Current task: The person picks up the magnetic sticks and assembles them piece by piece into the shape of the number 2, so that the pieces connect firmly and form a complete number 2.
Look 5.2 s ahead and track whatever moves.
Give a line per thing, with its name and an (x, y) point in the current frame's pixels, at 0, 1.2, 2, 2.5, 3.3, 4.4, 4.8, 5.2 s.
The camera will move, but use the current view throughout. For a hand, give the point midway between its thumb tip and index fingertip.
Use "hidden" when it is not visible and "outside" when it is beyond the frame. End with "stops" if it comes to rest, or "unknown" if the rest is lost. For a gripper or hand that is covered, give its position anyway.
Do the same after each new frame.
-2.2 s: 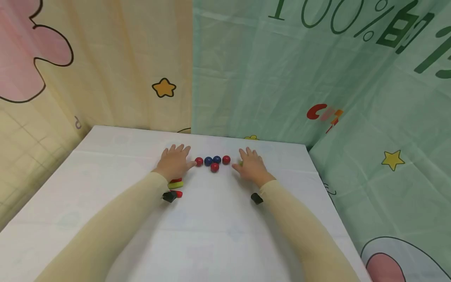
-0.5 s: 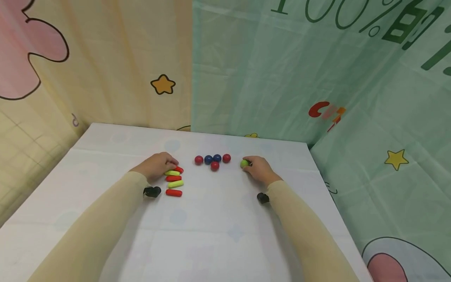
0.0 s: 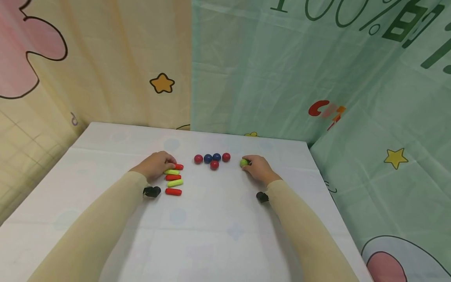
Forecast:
green magnetic ball: (244, 163) (238, 168) (235, 170) (234, 171) (231, 171) stops
red magnetic stick: (177, 167) (187, 163) (203, 168) (209, 170) (215, 171) (219, 172) stops
left hand: (173, 168) (183, 164) (198, 169) (205, 172) (212, 173) (215, 173) (214, 173) (208, 170)
right hand: (241, 163) (235, 169) (232, 171) (230, 172) (228, 173) stops

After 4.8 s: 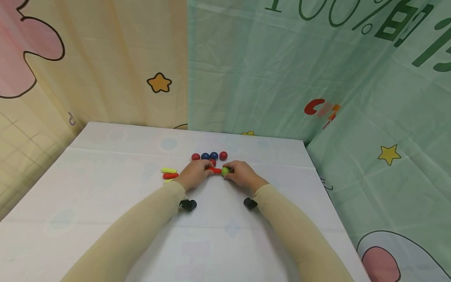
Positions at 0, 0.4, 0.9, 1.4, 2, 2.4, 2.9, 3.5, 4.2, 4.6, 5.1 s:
red magnetic ball: (196, 157) (196, 157) (196, 157) (196, 157) (196, 157) (196, 157) (195, 157) (194, 160) (196, 166) (201, 170) (206, 171)
left hand: (211, 172) (205, 169) (189, 161) (189, 157) (194, 157) (194, 158) (194, 158) (193, 161) (195, 168) (200, 171) (206, 172)

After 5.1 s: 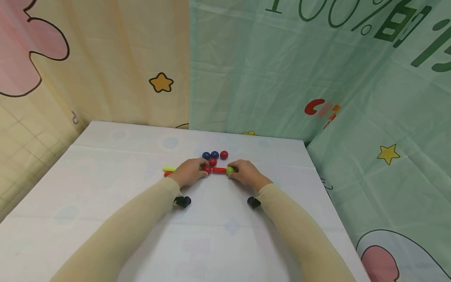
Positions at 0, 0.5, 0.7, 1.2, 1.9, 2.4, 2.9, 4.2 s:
left hand: (206, 171) (207, 171) (207, 171) (207, 171) (207, 171) (207, 171) (207, 171) (171, 168)

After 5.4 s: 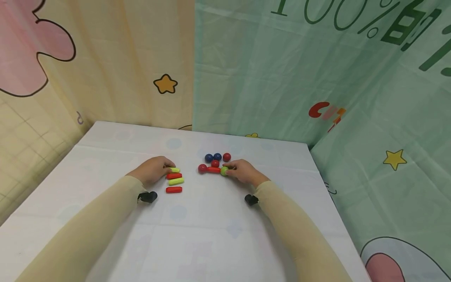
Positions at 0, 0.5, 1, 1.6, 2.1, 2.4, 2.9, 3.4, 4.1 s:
yellow-green magnetic stick: (174, 170) (175, 165) (192, 167) (210, 176) (218, 180) (220, 180) stops
left hand: (171, 171) (173, 166) (190, 169) (209, 178) (217, 182) (219, 182) stops

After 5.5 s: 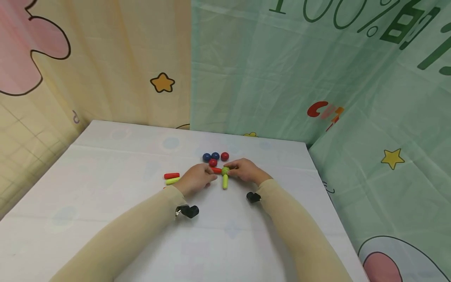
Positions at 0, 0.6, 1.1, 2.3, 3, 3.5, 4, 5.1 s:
yellow-green magnetic stick: (225, 182) (231, 182) (234, 183) (232, 182) (230, 180) (229, 178) stops
blue magnetic ball: (206, 157) (206, 157) (206, 157) (200, 159) (196, 169) (203, 179) (213, 184) (225, 186)
left hand: (214, 178) (203, 165) (202, 158) (199, 159) (196, 170) (204, 179) (214, 185) (225, 188)

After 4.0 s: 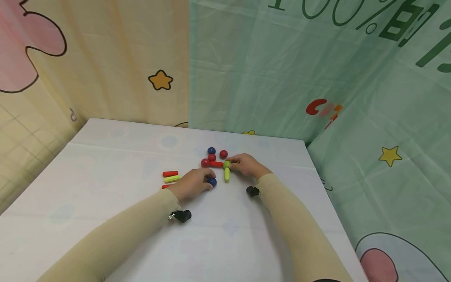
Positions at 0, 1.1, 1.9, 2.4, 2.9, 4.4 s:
blue magnetic ball: (212, 183) (224, 184) stops
left hand: (213, 183) (224, 186) (225, 186) (226, 186) (226, 186) (211, 156)

